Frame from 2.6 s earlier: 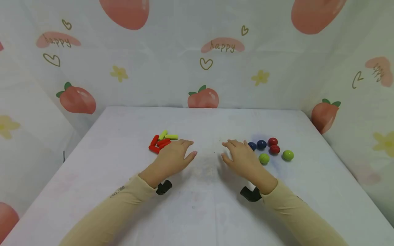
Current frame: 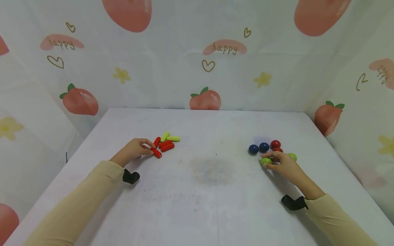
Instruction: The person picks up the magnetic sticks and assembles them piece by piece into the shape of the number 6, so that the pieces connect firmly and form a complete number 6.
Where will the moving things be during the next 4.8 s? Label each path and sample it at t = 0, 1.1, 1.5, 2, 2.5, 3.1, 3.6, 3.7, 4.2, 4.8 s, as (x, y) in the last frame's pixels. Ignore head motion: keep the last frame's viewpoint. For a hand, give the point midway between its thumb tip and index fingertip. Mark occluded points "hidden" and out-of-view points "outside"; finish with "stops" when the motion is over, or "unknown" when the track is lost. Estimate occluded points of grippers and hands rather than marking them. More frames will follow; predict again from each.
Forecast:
red magnetic stick: (156, 153) (157, 154) (161, 153) (192, 141) (203, 147) (205, 150) stops
green magnetic ball: (267, 162) (266, 162) (266, 161) (266, 162) (266, 162) (266, 162) (266, 162) (266, 162) (266, 161) (246, 150)
left hand: (151, 152) (152, 155) (155, 155) (186, 143) (198, 148) (201, 152) stops
right hand: (262, 162) (262, 161) (262, 162) (262, 162) (261, 162) (261, 161) (261, 161) (261, 161) (261, 161) (241, 150)

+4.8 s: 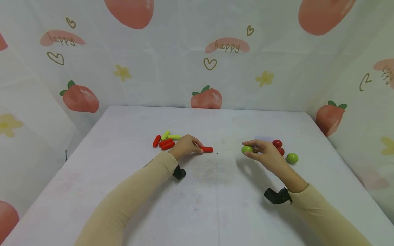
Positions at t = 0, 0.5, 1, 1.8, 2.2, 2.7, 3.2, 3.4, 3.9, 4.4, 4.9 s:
green magnetic ball: (247, 150) (224, 148) (219, 148) stops
right hand: (243, 150) (220, 147) (216, 146) (213, 148) (213, 148) (213, 148) (221, 143) (229, 140) (251, 138) (253, 146) (249, 152)

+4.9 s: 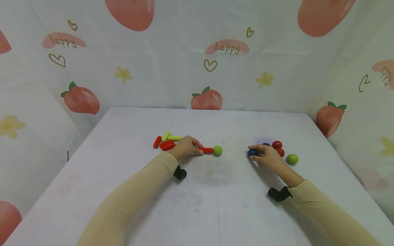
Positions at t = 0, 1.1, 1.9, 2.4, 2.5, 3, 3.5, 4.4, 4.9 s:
dark blue magnetic ball: (252, 154) (248, 148) (223, 150) (213, 162) (212, 163) stops
right hand: (249, 153) (244, 148) (219, 150) (209, 163) (208, 164) (207, 167) (207, 168) (207, 167) (207, 163)

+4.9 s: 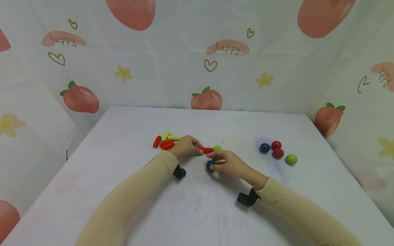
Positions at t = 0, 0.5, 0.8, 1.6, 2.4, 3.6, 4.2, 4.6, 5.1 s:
dark blue magnetic ball: (211, 165) (211, 165) (211, 165) (211, 165) (211, 165) (211, 166) (212, 167) (211, 167) (204, 153)
left hand: (201, 152) (201, 152) (201, 152) (201, 152) (202, 151) (212, 161) (213, 167) (212, 166) (204, 152)
right hand: (207, 163) (213, 145) (215, 145) (215, 150) stops

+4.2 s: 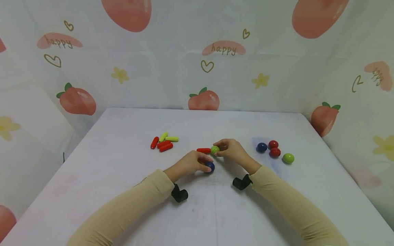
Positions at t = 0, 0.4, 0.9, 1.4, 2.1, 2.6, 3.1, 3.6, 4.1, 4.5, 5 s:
dark blue magnetic ball: (209, 167) (209, 167) (201, 153) (189, 146) (193, 149) stops
left hand: (210, 167) (210, 167) (202, 153) (189, 145) (192, 148) (193, 149) (193, 149) (193, 148) (192, 149) (190, 144) (167, 127)

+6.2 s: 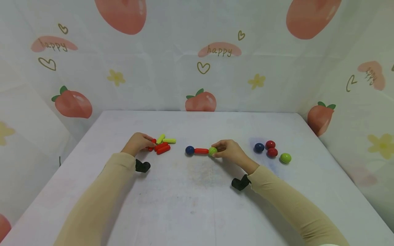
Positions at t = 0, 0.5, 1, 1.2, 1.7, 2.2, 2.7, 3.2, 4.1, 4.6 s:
red magnetic stick: (151, 145) (152, 144) (158, 135) (164, 137) (180, 157) (186, 162) stops
left hand: (151, 144) (150, 142) (156, 133) (162, 135) (179, 156) (185, 161) stops

